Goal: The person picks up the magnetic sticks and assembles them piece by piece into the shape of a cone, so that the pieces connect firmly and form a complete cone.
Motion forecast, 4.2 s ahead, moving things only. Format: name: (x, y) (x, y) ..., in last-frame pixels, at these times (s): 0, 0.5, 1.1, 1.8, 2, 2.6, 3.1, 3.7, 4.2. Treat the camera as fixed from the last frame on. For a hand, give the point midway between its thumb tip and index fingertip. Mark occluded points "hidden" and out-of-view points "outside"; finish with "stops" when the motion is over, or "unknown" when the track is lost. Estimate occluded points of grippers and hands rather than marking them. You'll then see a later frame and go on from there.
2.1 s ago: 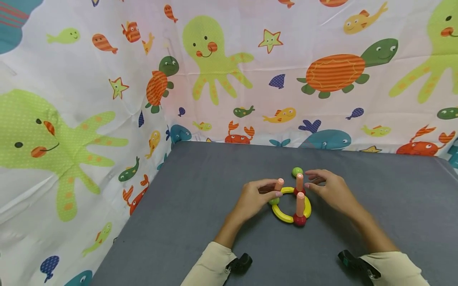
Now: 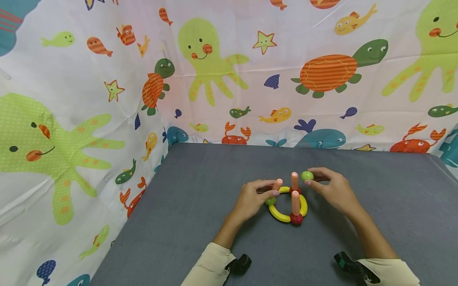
green magnetic ball: (307, 176) (307, 173) (300, 170) (293, 173) (291, 175) stops
right hand: (307, 176) (308, 173) (302, 170) (296, 173) (293, 175) (291, 177) (298, 185) (294, 201) (292, 195)

